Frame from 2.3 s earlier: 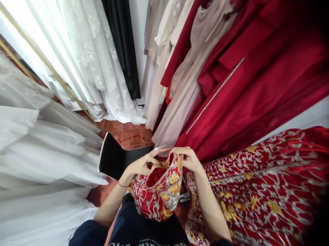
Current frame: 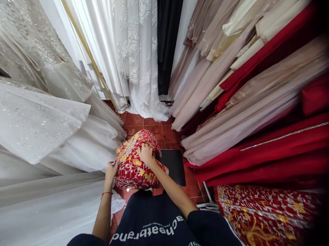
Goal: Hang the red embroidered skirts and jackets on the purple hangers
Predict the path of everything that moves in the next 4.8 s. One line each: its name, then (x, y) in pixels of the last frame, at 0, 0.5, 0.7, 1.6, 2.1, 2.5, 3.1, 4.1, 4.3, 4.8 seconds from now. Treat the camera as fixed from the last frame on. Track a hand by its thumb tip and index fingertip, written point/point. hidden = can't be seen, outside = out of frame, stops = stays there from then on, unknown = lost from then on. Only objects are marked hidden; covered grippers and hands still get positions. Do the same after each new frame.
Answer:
red embroidered jacket: (137, 163) (147, 162) (154, 154) hidden hidden hidden hidden hidden hidden hidden
red embroidered skirt: (267, 215) (267, 215) (267, 215) (267, 215) outside outside outside outside outside outside
left hand: (120, 159)/(118, 162) (155, 158)/(151, 151) (181, 172)/(180, 169) outside outside outside outside outside outside outside
right hand: (139, 149)/(141, 147) (157, 167)/(155, 166) (189, 173)/(185, 169) outside outside unknown

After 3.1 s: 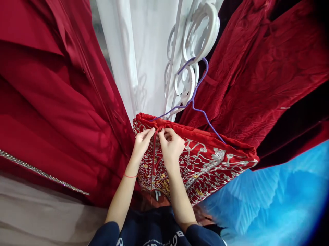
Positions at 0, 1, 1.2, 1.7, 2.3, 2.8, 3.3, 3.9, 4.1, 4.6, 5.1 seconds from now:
red embroidered skirt: (190, 159) (194, 155) (193, 154) (200, 158) (189, 161) (182, 158) (184, 158) (181, 159) (173, 159) stops
left hand: (156, 129)/(157, 134) (135, 141)/(130, 139) (130, 144)/(124, 142) (147, 137)/(151, 127) (145, 140)/(150, 139) (154, 146)/(156, 145) (154, 151)/(157, 150) (153, 147)/(156, 147) (149, 146)/(153, 146) (149, 139)/(130, 125) (128, 129)/(125, 128)
right hand: (161, 128)/(160, 133) (166, 155)/(166, 159) (184, 158)/(184, 165) (173, 159)/(168, 153) (150, 151)/(151, 147) (157, 148)/(159, 151) (157, 154)/(159, 158) (155, 157)/(155, 161) (153, 172)/(154, 178) (193, 163)/(192, 167) (230, 143)/(232, 135)

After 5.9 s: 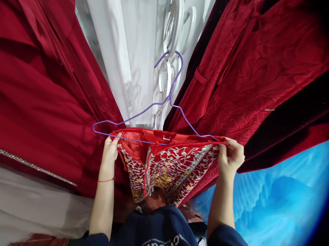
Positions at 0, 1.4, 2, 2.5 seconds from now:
red embroidered skirt: (167, 163) outside outside hidden
left hand: (123, 133)/(122, 133) outside outside unknown
right hand: (219, 143)/(224, 140) (247, 197)/(241, 188) unknown

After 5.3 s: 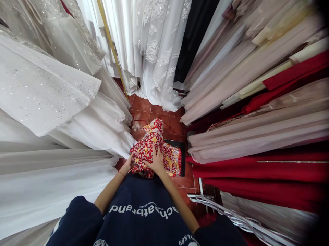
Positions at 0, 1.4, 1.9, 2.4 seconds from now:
red embroidered skirt: (154, 156) (165, 159) (165, 156) (190, 181)
left hand: (137, 153)/(139, 154) (163, 180)/(165, 184) (160, 174)/(162, 174) (172, 177)/(161, 163)

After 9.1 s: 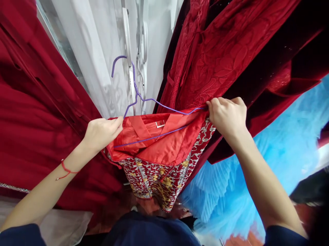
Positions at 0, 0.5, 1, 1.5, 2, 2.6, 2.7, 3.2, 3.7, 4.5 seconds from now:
red embroidered skirt: (159, 156) (145, 162) (125, 164) (126, 163) (133, 159) (129, 159) (127, 158) (124, 161) (124, 157) (135, 150)
purple wire hanger: (139, 98) (137, 104) (135, 105) (138, 102) stops
left hand: (119, 123)/(119, 123) (112, 126)/(111, 122) (75, 119)/(71, 117) (81, 120)/(75, 115) (89, 127)/(70, 106) (84, 124)/(85, 121) (84, 124)/(86, 121) (87, 131)/(89, 131) (87, 136)/(87, 133) (94, 176)/(95, 175)

